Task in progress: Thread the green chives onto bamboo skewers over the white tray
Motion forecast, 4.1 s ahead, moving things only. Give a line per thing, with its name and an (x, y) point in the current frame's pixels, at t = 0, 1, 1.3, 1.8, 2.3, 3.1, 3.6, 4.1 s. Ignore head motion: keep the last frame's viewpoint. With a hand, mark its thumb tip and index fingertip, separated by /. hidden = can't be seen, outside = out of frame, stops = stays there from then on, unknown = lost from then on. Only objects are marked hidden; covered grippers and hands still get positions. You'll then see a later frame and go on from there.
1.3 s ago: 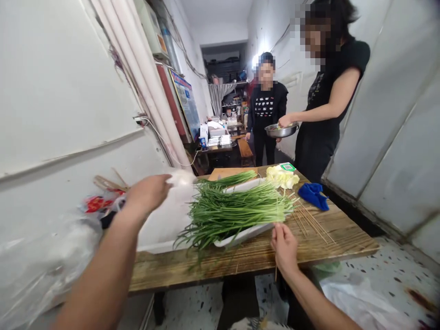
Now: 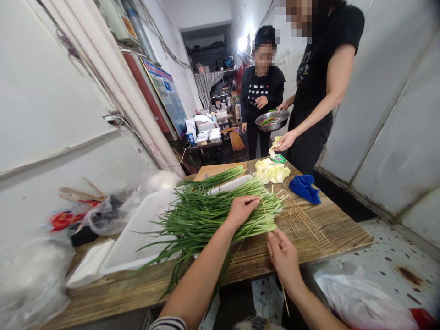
left hand: (260, 201)/(262, 198) (259, 201)/(261, 198) (259, 201)/(261, 198) (260, 204)/(263, 202) (259, 209)/(262, 209) (263, 206)/(266, 205) stops
right hand: (269, 232)/(266, 233) (268, 233)/(267, 237) (268, 233)/(266, 235) (268, 234)/(267, 237) (273, 241)/(271, 247) stops

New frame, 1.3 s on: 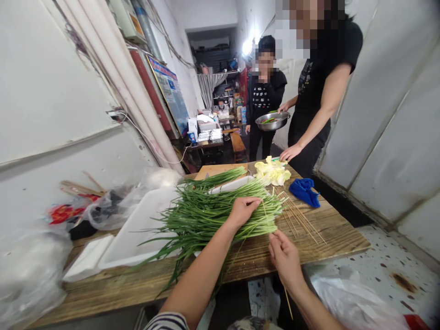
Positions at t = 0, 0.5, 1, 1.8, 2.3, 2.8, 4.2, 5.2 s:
left hand: (260, 202)/(262, 199) (261, 205)/(264, 203) (260, 209)/(263, 210) (265, 207)/(267, 206) (263, 206)/(265, 206) (263, 207)/(265, 206) (265, 218)/(269, 219) (262, 203)/(266, 202)
right hand: (269, 234)/(267, 236) (269, 234)/(267, 237) (273, 242)/(271, 248) stops

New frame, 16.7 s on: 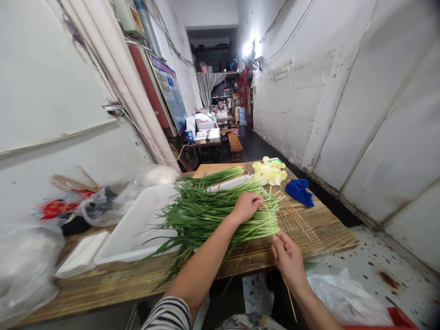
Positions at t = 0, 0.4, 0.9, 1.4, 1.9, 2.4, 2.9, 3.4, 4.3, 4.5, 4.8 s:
left hand: (261, 202)/(264, 206) (262, 203)/(264, 209) (262, 203)/(264, 210) (261, 202)/(263, 205) (262, 204)/(262, 205) (264, 205)/(265, 204) (263, 204)/(264, 203) (262, 204)/(264, 203) (261, 213)/(266, 214) (257, 202)/(261, 204) (261, 205)/(265, 205)

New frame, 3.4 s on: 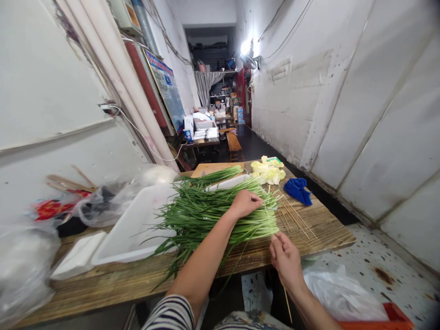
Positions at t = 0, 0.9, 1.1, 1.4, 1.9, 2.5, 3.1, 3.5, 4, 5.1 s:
left hand: (261, 203)/(263, 202) (260, 212)/(265, 213) (256, 201)/(260, 203) (260, 204)/(264, 204) (261, 204)/(261, 205) (259, 202)/(263, 199) (262, 203)/(264, 204) stops

